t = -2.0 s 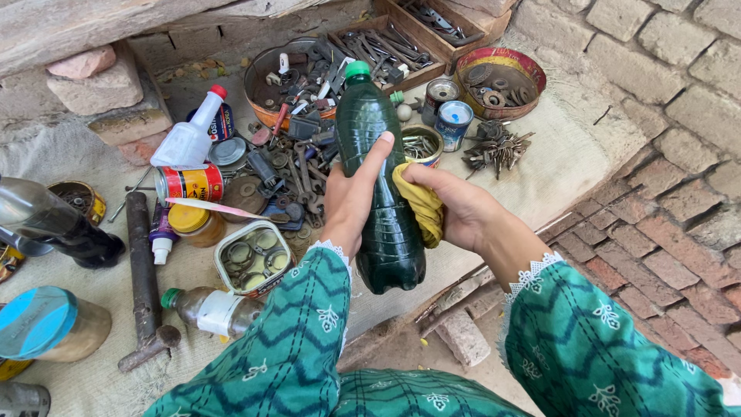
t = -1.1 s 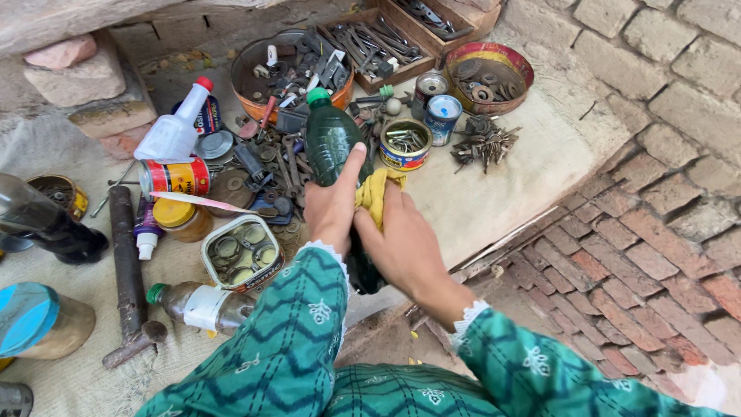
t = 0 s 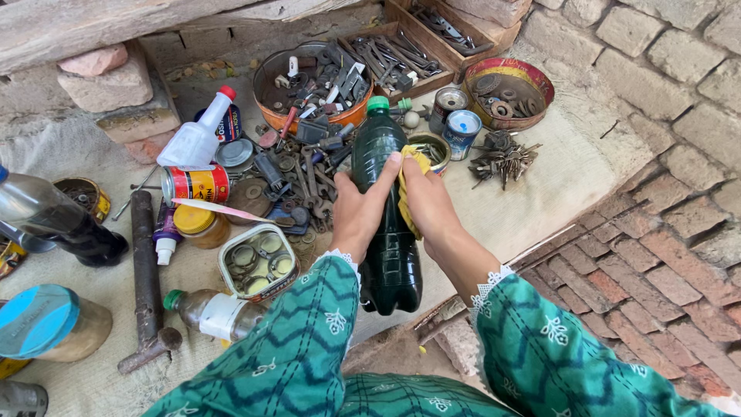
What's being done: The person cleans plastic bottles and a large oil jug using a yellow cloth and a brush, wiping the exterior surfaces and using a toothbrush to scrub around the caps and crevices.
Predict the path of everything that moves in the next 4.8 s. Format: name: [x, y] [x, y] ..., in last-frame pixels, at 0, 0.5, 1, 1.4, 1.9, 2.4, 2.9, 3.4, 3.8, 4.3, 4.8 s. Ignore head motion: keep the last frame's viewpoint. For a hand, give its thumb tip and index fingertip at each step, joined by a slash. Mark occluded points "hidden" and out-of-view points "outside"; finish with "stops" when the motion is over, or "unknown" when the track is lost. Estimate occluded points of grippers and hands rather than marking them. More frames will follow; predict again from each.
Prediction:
dark green plastic bottle: [386, 211] [393, 240] [415, 250] [406, 245] [405, 237] [407, 227] [408, 227] [410, 231] [416, 259] [411, 263] [398, 239]
yellow cloth: [410, 185] [454, 188] [449, 156] [463, 192] [468, 198] [471, 198] [473, 203] [465, 190] [457, 159] [453, 162] [454, 199]
left hand: [391, 159]/[351, 177] [426, 201]/[416, 192] [446, 218]/[441, 220] [442, 232]/[393, 207] [442, 232]/[398, 196] [439, 241]/[389, 197] [437, 244]/[388, 197] [439, 243]/[390, 195] [459, 233]/[450, 225] [455, 229]/[444, 227] [434, 249]/[386, 203]
right hand: [409, 160]/[393, 173] [446, 138]/[420, 151] [457, 138]/[427, 148] [455, 156]/[435, 158] [461, 164]/[437, 161] [466, 171]/[441, 160] [468, 180]/[444, 162] [460, 156]/[438, 157] [457, 150]/[436, 156] [452, 155]/[435, 163] [445, 167]/[443, 177]

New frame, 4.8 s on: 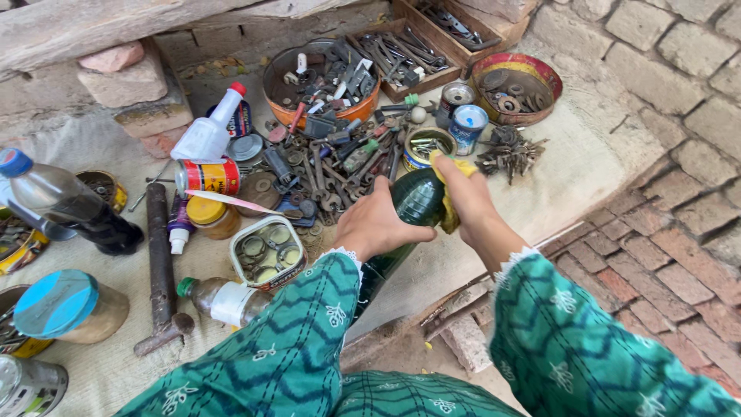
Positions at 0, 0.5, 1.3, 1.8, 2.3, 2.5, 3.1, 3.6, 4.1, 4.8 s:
dark green plastic bottle: [396, 229] [371, 226] [399, 168] [414, 138] [469, 148] [547, 143] [693, 127] [602, 95] outside outside
yellow cloth: [452, 191] [457, 184] [461, 167] [405, 128] [405, 128] [405, 128] [405, 128] [405, 128] [405, 128] hidden
left hand: [430, 237]/[384, 194] [417, 252]/[393, 189] [435, 156]/[373, 122] [451, 131]/[392, 111] [514, 151]/[456, 137] [587, 178]/[515, 149] [726, 213]/[645, 186] [658, 157]/[594, 149] [564, 42]/[509, 40] outside
right hand: [441, 158]/[440, 168] [442, 168]/[464, 185] [468, 131]/[446, 146] [447, 136]/[435, 133] [458, 235]/[477, 206] [514, 234]/[528, 207] [677, 224]/[672, 189] [618, 183]/[601, 154] [554, 109]/[548, 89] outside

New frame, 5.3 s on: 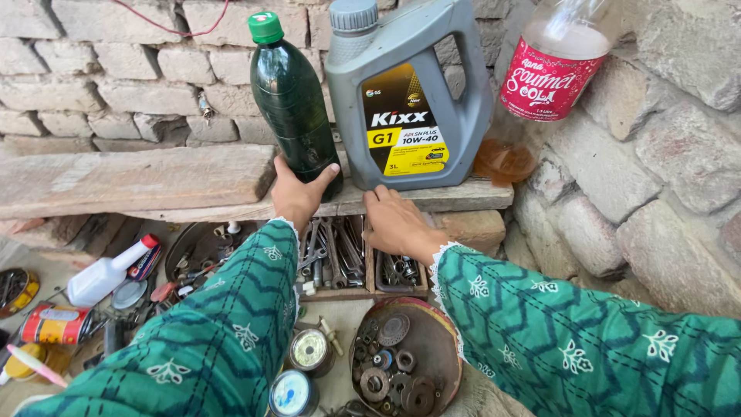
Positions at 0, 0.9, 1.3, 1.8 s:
dark green plastic bottle: [295, 112] [291, 95] [285, 91] [292, 93]
left hand: [337, 169]/[292, 157] [336, 158]/[289, 146] [336, 156]/[277, 137] [341, 152]/[273, 145]
right hand: [368, 238]/[370, 203] [375, 221]/[366, 195] [375, 228]/[371, 202] [423, 130]/[430, 116]

